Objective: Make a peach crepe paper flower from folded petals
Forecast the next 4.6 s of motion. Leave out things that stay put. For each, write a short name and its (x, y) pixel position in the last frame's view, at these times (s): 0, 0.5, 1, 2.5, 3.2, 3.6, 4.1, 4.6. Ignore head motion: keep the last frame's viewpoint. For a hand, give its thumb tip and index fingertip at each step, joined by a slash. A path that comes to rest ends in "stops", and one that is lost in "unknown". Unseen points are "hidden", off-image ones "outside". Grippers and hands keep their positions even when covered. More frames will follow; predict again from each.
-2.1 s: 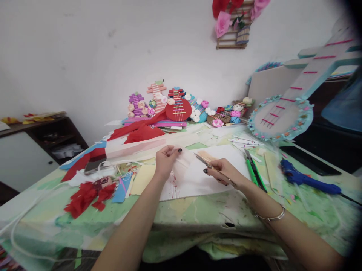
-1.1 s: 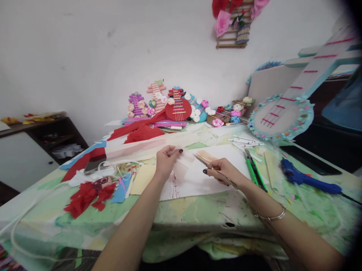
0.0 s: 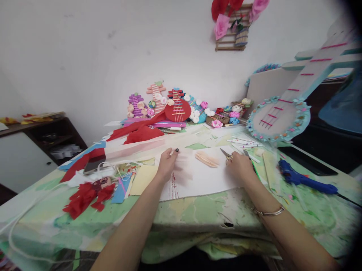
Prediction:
pale peach crepe paper piece: (181, 163) (185, 166) (190, 164) (193, 167) (192, 171) (193, 176) stops
left hand: (181, 149)/(178, 153) (181, 152)/(180, 150) (185, 152)/(181, 148) (189, 174)/(191, 176) (184, 172)/(189, 175) (186, 177)/(192, 180) (186, 177)/(192, 180) (188, 174)/(190, 172)
right hand: (232, 160)/(232, 160) (200, 178)/(189, 165) (201, 169)/(196, 167) (202, 175)/(198, 175) (203, 174)/(196, 173) (204, 177)/(198, 180) (204, 174)/(199, 179) (198, 174)/(195, 174)

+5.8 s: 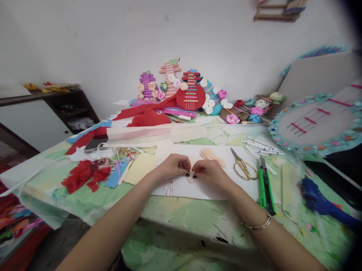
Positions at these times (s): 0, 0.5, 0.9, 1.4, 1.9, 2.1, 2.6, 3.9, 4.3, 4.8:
left hand: (187, 174)/(190, 172) (187, 174)/(190, 172) (187, 173)/(190, 171) (184, 185)/(193, 181) (180, 188)/(192, 183) (180, 188)/(193, 179) (179, 189)/(195, 181) (179, 188)/(194, 181) (179, 188)/(194, 182) (177, 189)/(193, 179)

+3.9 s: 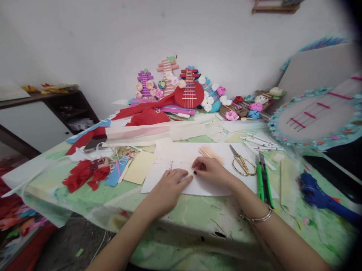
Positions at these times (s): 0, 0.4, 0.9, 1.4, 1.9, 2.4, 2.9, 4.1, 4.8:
left hand: (178, 185)/(193, 178) (178, 185)/(193, 179) (176, 186)/(192, 176) (179, 185)/(192, 180) (184, 173)/(187, 173) (184, 172)/(183, 173) (185, 171)/(185, 172) (185, 171)/(185, 170) (180, 171)/(187, 168)
right hand: (197, 171)/(193, 169) (199, 171)/(196, 167) (201, 169)/(198, 171) (202, 181)/(191, 182) (205, 185)/(190, 180) (207, 186)/(189, 178) (207, 187)/(189, 178) (205, 188)/(189, 180) (203, 189)/(189, 180)

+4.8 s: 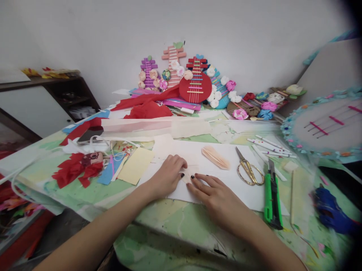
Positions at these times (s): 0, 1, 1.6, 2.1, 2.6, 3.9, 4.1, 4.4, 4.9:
pale peach crepe paper piece: (189, 173) (189, 174) (190, 176) (195, 180) (195, 182) (195, 180) (194, 180) (195, 180) (205, 172)
left hand: (178, 174)/(186, 171) (190, 211)/(194, 184) (185, 199)/(186, 170) (191, 199)/(198, 174) (196, 210)/(193, 182) (181, 189)/(187, 192) (180, 188)/(185, 189) (184, 183)/(183, 184) (209, 169)/(203, 167)
right hand: (202, 197)/(187, 184) (205, 196)/(189, 186) (207, 193)/(191, 189) (210, 190)/(202, 194) (209, 190)/(199, 186) (212, 184)/(205, 183) (211, 185)/(204, 187) (209, 182)/(206, 186) (223, 167)/(218, 164)

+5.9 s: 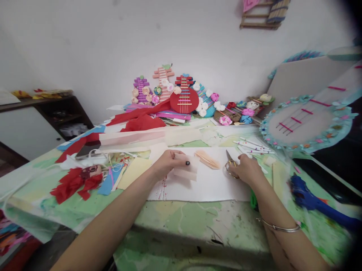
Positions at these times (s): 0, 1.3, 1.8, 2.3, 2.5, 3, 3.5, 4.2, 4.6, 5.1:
gold-handled scissors: (234, 164) (210, 178) (210, 179) (210, 179) (210, 179) (210, 179) (209, 178) (208, 180) stops
pale peach crepe paper piece: (186, 169) (180, 171) (180, 172) (180, 172) (180, 172) (180, 172) (180, 172) (186, 181) stops
left hand: (190, 164)/(187, 161) (185, 163)/(183, 161) (185, 163)/(182, 161) (185, 163)/(183, 162) (185, 164)/(183, 162) (185, 163)/(183, 162) (185, 162)/(183, 161) (194, 175)/(196, 172) stops
right hand: (231, 164)/(238, 161) (201, 179)/(207, 186) (201, 179)/(208, 186) (201, 179)/(208, 186) (200, 181)/(208, 186) (200, 181)/(208, 186) (200, 181)/(208, 186) (197, 182)/(210, 187) (196, 183)/(208, 189) (195, 185)/(209, 190)

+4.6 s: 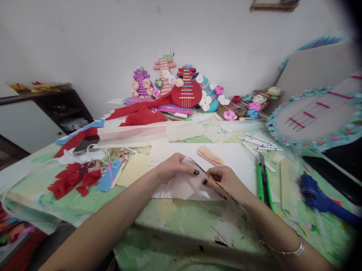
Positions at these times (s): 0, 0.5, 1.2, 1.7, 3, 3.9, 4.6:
gold-handled scissors: (211, 178) (210, 178) (238, 159) stops
pale peach crepe paper piece: (188, 179) (188, 179) (186, 160) (194, 168) (196, 178) (194, 181) (193, 182)
left hand: (198, 174)/(200, 171) (198, 174)/(199, 171) (189, 147)/(190, 152) (196, 155)/(196, 160) (185, 184)/(190, 186) (188, 181)/(194, 182) (188, 179)/(191, 181)
right hand: (199, 181)/(212, 187) (199, 183)/(213, 188) (237, 160)/(238, 157) (204, 165)/(202, 164) (211, 184)/(205, 188) (204, 180)/(197, 183) (199, 183)/(197, 183)

